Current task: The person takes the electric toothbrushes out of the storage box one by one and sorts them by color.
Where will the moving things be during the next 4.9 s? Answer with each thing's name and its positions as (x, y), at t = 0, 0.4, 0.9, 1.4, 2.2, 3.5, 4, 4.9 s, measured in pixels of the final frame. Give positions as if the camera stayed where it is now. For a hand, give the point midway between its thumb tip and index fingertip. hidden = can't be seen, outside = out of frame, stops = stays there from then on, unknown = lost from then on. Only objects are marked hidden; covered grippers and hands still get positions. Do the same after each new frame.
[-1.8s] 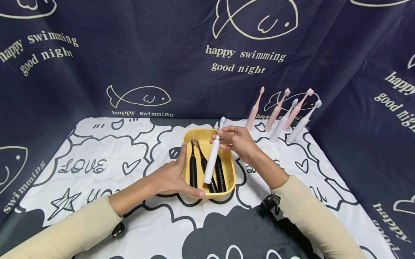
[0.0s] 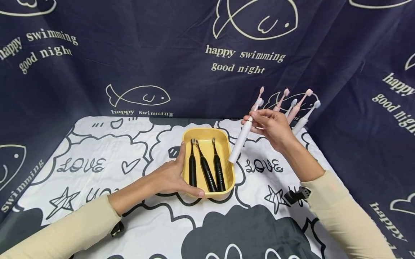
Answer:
white electric toothbrush: (244, 134) (250, 131) (253, 130) (255, 127) (258, 120) stops
right hand: (255, 114) (260, 112) (263, 111) (266, 110) (267, 107) (266, 114) (268, 117) (265, 123)

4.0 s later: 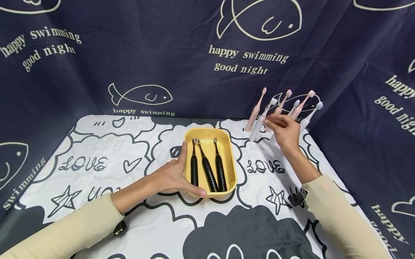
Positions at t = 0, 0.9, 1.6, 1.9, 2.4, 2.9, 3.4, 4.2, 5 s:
black electric toothbrush: (220, 167) (220, 167) (220, 167) (220, 167) (220, 167) (220, 167) (220, 167) (218, 166) (210, 168)
right hand: (271, 118) (267, 123) (250, 132) (242, 134) (237, 136) (236, 135) (228, 136) (213, 150) (205, 157)

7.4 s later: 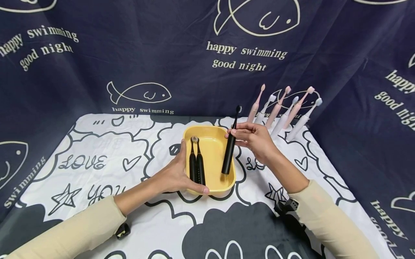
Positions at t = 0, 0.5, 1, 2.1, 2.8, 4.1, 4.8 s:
black electric toothbrush: (231, 142) (236, 139) (241, 135) (262, 133) (277, 131) (295, 131) (304, 131)
right hand: (235, 131) (242, 125) (247, 121) (269, 121) (286, 121) (305, 122) (313, 122)

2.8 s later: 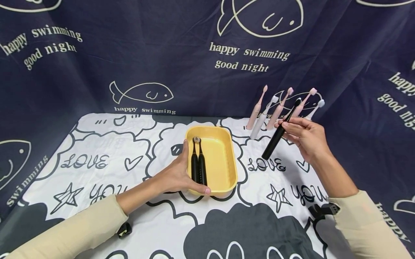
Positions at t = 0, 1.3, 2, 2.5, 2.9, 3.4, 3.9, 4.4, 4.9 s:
black electric toothbrush: (279, 132) (298, 132) (307, 132) (310, 132) stops
right hand: (289, 122) (308, 124) (316, 124) (319, 124) (321, 124) (321, 126) (322, 129) (325, 133) (318, 136)

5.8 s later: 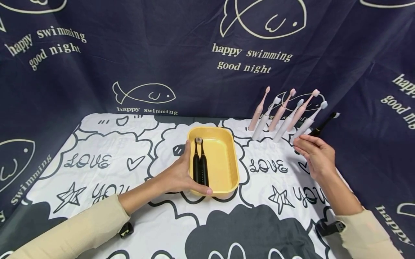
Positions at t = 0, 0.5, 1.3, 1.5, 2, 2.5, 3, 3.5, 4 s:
right hand: (304, 138) (295, 137) (280, 137) (274, 137) (261, 137) (252, 138) (244, 140) (233, 140) (221, 142)

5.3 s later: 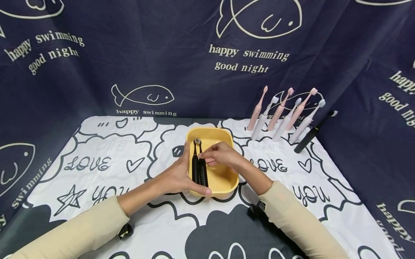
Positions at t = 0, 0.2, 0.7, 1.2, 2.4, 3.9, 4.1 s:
black electric toothbrush: (202, 165) (202, 166) (203, 164) (203, 164) (204, 158) (230, 151) (233, 149)
right hand: (204, 157) (204, 159) (202, 163) (202, 164) (206, 156) (233, 146) (236, 144)

